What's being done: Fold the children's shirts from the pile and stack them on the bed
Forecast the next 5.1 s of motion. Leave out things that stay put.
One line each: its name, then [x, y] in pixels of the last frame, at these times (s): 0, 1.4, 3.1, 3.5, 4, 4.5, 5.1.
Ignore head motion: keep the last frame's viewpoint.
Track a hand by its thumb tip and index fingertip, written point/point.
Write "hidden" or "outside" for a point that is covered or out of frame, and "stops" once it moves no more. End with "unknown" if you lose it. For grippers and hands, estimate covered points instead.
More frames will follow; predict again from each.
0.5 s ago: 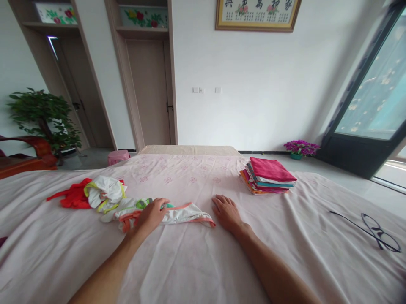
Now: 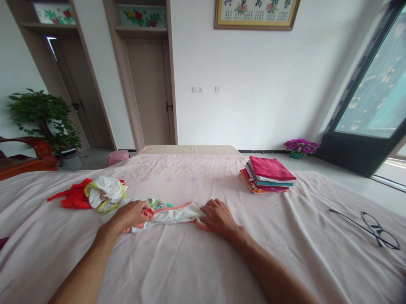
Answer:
white Daisy Duck shirt with orange trim: [170, 214] [168, 205] [192, 153] [192, 190] [192, 203] stops
left hand: [148, 217]/[148, 215] [188, 214]/[189, 209] [152, 143]/[151, 143] [156, 205]/[159, 206] [141, 231]/[147, 234] [196, 197]/[200, 192] [168, 192]/[164, 186]
right hand: [202, 217]/[201, 212] [192, 211]/[190, 211] [237, 137]/[235, 139] [237, 199]/[233, 198] [251, 217]/[247, 219] [206, 206]/[203, 195] [211, 202]/[209, 197]

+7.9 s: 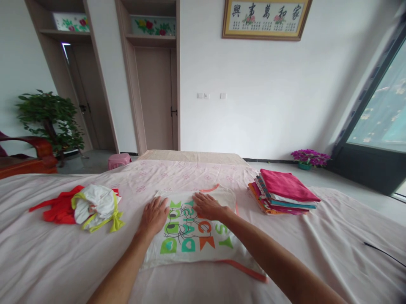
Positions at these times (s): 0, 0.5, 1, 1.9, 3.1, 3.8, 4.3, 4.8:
white Daisy Duck shirt with orange trim: [194, 225] [193, 223] [193, 223] [195, 224] [194, 226] [196, 233] [195, 220] [197, 218]
left hand: [167, 207]/[167, 199] [165, 206]/[166, 200] [182, 238]/[180, 220] [153, 244]/[154, 227] [130, 268]/[138, 266] unknown
right hand: [195, 207]/[194, 195] [199, 211]/[203, 198] [214, 233]/[215, 216] [261, 233]/[267, 240] [272, 269]/[252, 255] [274, 255]/[269, 259] [238, 210]/[238, 213] [238, 212]/[236, 207]

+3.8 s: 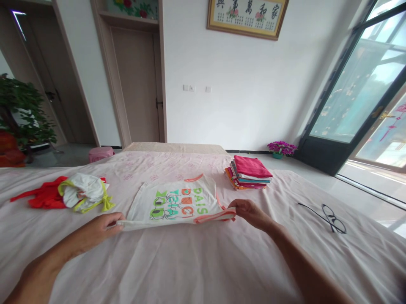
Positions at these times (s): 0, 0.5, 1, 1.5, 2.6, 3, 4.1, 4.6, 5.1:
right hand: [231, 208]/[229, 212] [213, 186]/[214, 189] [213, 188]/[212, 184] [198, 207]/[198, 194] [210, 179]/[207, 176] [211, 180]/[207, 177] [219, 197]/[213, 197] [200, 207]/[194, 198] unknown

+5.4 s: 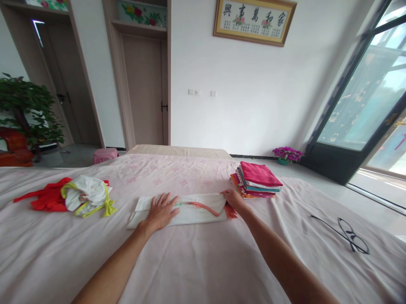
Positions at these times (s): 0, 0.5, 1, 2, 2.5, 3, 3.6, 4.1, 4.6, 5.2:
white Daisy Duck shirt with orange trim: [185, 209] [184, 209] [178, 210] [181, 210] [186, 209] [199, 208] [202, 209] [200, 208] [185, 210] [166, 213]
left hand: [178, 209]/[177, 197] [174, 210]/[174, 199] [143, 205]/[142, 198] [146, 203]/[145, 207] [161, 192]/[160, 195] [191, 199]/[190, 199] [195, 207]/[194, 196] unknown
right hand: [225, 193]/[224, 196] [205, 202]/[206, 192] [211, 203]/[213, 193] [198, 214]/[195, 202] [211, 200]/[210, 193] [213, 203]/[212, 197] [215, 201]/[212, 197] [234, 194]/[229, 193] [225, 199]/[221, 195] [201, 198]/[186, 196]

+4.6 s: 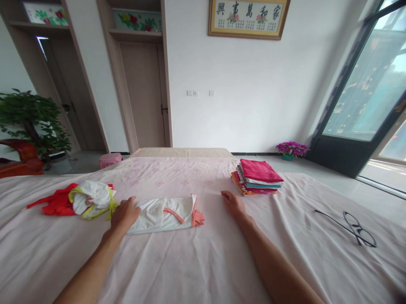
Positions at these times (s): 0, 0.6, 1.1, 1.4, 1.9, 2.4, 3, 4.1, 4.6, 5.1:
white Daisy Duck shirt with orange trim: [187, 210] [167, 214] [167, 214] [167, 214] [165, 214] [164, 214] [164, 214] [163, 214] [162, 214] [184, 210]
right hand: [226, 198]/[221, 193] [201, 197]/[187, 196] [199, 196]/[194, 194] [197, 198]/[193, 194] [197, 199]/[194, 200] [194, 199]/[192, 197] [196, 195]/[189, 195] [185, 212]/[185, 202] [179, 220]/[180, 206] [181, 222]/[178, 209]

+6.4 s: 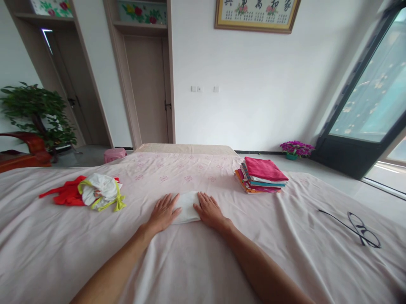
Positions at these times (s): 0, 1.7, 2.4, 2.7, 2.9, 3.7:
white Daisy Duck shirt with orange trim: [187, 208] [260, 167] stops
left hand: [180, 209]/[178, 196] [162, 212]/[165, 205] [162, 212]/[165, 204] [162, 213]/[165, 204] [162, 213]/[165, 204] [151, 208]/[156, 201]
right hand: [196, 205]/[198, 194] [266, 159]/[266, 160] [254, 159]/[254, 154] [249, 162]/[247, 160] [247, 164]/[246, 161] [211, 193]/[210, 187]

